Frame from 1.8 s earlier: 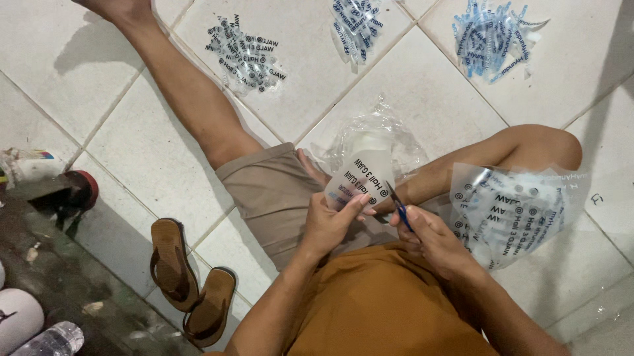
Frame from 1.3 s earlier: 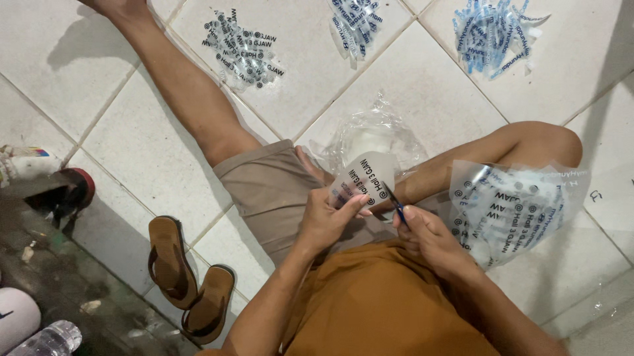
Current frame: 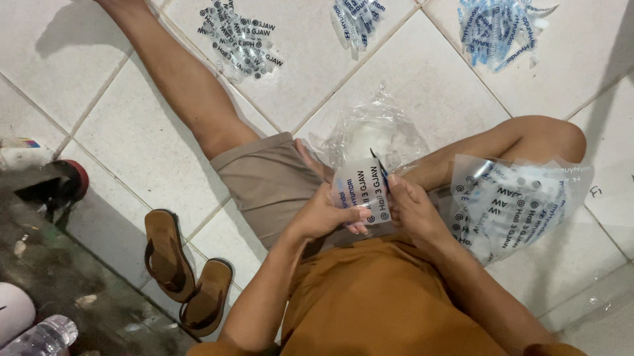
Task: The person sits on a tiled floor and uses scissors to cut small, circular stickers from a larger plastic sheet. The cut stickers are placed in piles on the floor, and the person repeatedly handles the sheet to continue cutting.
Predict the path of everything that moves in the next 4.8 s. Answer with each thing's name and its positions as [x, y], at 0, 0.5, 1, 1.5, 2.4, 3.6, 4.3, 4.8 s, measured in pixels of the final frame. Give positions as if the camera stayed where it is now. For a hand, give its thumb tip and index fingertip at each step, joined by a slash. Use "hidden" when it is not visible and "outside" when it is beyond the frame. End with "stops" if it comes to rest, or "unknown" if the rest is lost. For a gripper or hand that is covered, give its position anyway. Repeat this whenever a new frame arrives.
blue thread snips: [381, 171] [405, 151] [397, 171] [385, 190] [387, 185] [400, 168] [388, 196] [387, 197]
clear printed sticker sheet: [361, 190] [354, 173] [343, 167] [347, 164] [349, 168] [356, 192] [335, 173] [342, 178]
left hand: [370, 215]/[368, 211] [356, 211]/[355, 207] [355, 170]/[295, 145] [366, 165]/[362, 167] [381, 179]/[371, 176] [374, 220]/[365, 217] [365, 180]/[358, 177] [371, 188]/[365, 189]
right hand: [389, 175]/[378, 194] [385, 163]/[388, 166] [404, 173]/[378, 177] [396, 190]/[373, 205] [401, 187]/[380, 204] [382, 178]/[383, 185] [404, 190]/[392, 220] [401, 196]/[390, 225]

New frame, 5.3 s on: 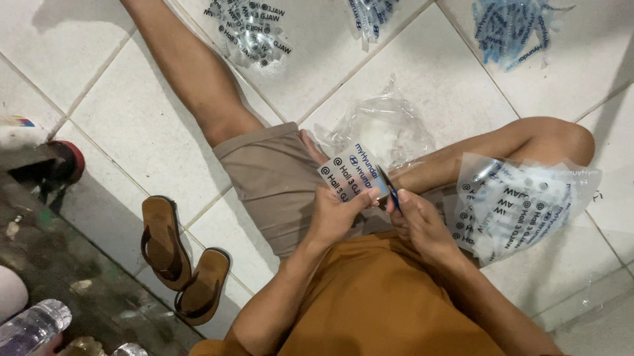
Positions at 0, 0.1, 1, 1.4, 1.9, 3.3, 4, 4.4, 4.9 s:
blue thread snips: [389, 188] [389, 188] [393, 171] [403, 186] [395, 186] [404, 169] [539, 45] [547, 13] [467, 88]
clear printed sticker sheet: [354, 174] [354, 174] [353, 169] [348, 148] [359, 151] [380, 164] [517, 43] [523, 16] [448, 9]
left hand: [375, 190]/[372, 189] [376, 195]/[373, 192] [376, 191]/[371, 190] [369, 168]/[370, 170] [379, 174]/[351, 140] [403, 193]/[398, 191] [528, 79]/[518, 78] [533, 48]/[524, 49] [466, 43]/[470, 29]
right hand: [403, 189]/[387, 212] [403, 188]/[387, 212] [382, 179]/[379, 177] [418, 190]/[400, 207] [410, 187]/[398, 215] [415, 167]/[399, 200] [546, 40]/[515, 76] [547, 18]/[523, 41] [482, 96]/[456, 112]

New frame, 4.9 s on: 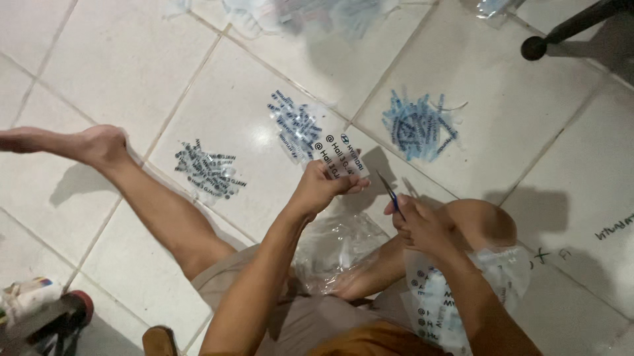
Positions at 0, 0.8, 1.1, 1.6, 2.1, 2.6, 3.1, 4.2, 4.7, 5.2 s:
blue thread snips: [390, 194] [355, 209] [351, 204] [336, 187] [302, 150] [290, 142] [290, 192] [265, 221] [246, 213] [225, 203]
clear printed sticker sheet: [340, 157] [324, 185] [326, 185] [317, 182] [291, 151] [278, 151] [246, 187] [229, 202] [229, 204] [224, 196]
left hand: [360, 180]/[363, 166] [342, 205]/[336, 196] [346, 209]/[339, 199] [339, 205]/[334, 194] [310, 169]/[307, 159] [296, 171]/[292, 157] [261, 203]/[256, 198] [245, 220]/[241, 209] [245, 222]/[241, 206] [234, 219]/[235, 197]
right hand: [404, 200]/[388, 214] [366, 211]/[356, 230] [361, 205]/[351, 224] [346, 187]/[341, 210] [303, 147]/[305, 168] [289, 146]/[298, 160] [295, 183]/[289, 203] [273, 220]/[276, 240] [252, 211]/[258, 233] [228, 197]/[238, 218]

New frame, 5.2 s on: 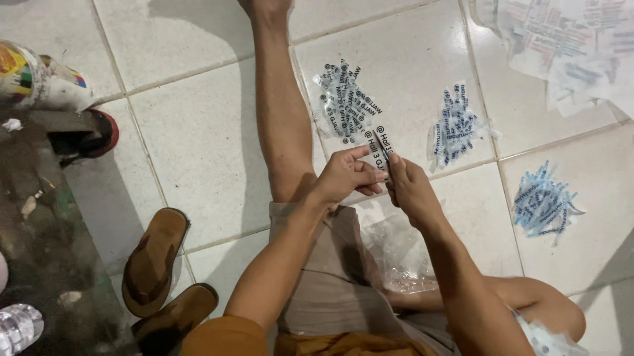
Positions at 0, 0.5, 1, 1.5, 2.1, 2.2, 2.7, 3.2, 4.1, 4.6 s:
blue thread snips: [384, 155] [349, 104] [457, 153] [540, 309] outside outside outside outside [556, 313] [488, 319]
clear printed sticker sheet: [377, 146] [340, 106] [350, 122] hidden hidden hidden hidden hidden hidden hidden
clear printed sticker sheet: [493, 353] [493, 353] [493, 353] [493, 353] [493, 353] outside [482, 353] [484, 348] [427, 246] [431, 228]
left hand: [384, 176]/[374, 152] [353, 130]/[347, 112] [345, 118]/[343, 121] [427, 281]/[418, 291] outside outside outside outside [496, 298]/[498, 306] [472, 270]/[470, 261]
right hand: [395, 153]/[384, 177] [356, 103]/[348, 126] [470, 156]/[447, 173] [554, 312]/[519, 308] outside outside outside outside [506, 302]/[530, 318] [503, 322]/[471, 317]

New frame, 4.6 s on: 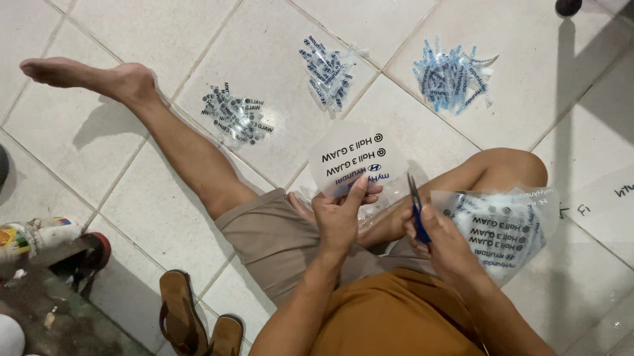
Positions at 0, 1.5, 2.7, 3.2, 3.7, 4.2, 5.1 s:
blue thread snips: [417, 210] [404, 191] [357, 188] [373, 193] [382, 228] [377, 228] [365, 221]
clear printed sticker sheet: [355, 164] [362, 181] [342, 221] [343, 204] [336, 201] [341, 203] [353, 214]
left hand: [365, 179]/[363, 173] [384, 196]/[380, 191] [348, 240]/[346, 240] [350, 218]/[342, 213] [343, 211]/[339, 212] [356, 217]/[352, 215] [363, 233]/[357, 230]
right hand: [427, 204]/[405, 217] [415, 195]/[397, 212] [364, 192]/[357, 208] [357, 203]/[364, 211] [395, 226]/[379, 245] [389, 225]/[377, 245] [375, 218]/[365, 241]

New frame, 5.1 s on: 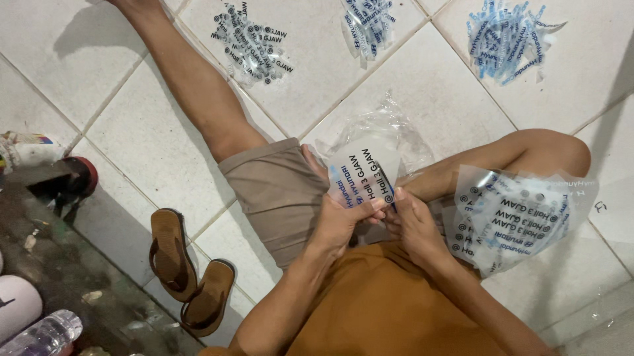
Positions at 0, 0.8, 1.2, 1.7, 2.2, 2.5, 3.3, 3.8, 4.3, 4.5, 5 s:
blue thread snips: [387, 188] [382, 164] [385, 156] [388, 157] [382, 196] [387, 191] [385, 189] [385, 191] [384, 188] [385, 184] [389, 165]
clear printed sticker sheet: [363, 178] [360, 194] [352, 202] [335, 179] [343, 169] [343, 167] [347, 170] [348, 177] [350, 181] [352, 185] [354, 196]
left hand: [386, 200]/[378, 195] [379, 221]/[372, 217] [363, 232]/[357, 228] [372, 191]/[347, 168] [367, 167]/[364, 169] [369, 166]/[361, 165] [371, 174]/[362, 170] [369, 182]/[366, 190] [368, 192]/[362, 183] [371, 195]/[367, 193] [365, 216]/[361, 215]
right hand: [399, 186]/[384, 208] [394, 163]/[377, 181] [373, 169]/[377, 176] [375, 164]/[372, 171] [395, 198]/[372, 210] [400, 193]/[377, 207] [396, 193]/[378, 209] [395, 191]/[379, 210] [394, 188]/[379, 210] [396, 186]/[381, 208] [387, 176]/[380, 194]

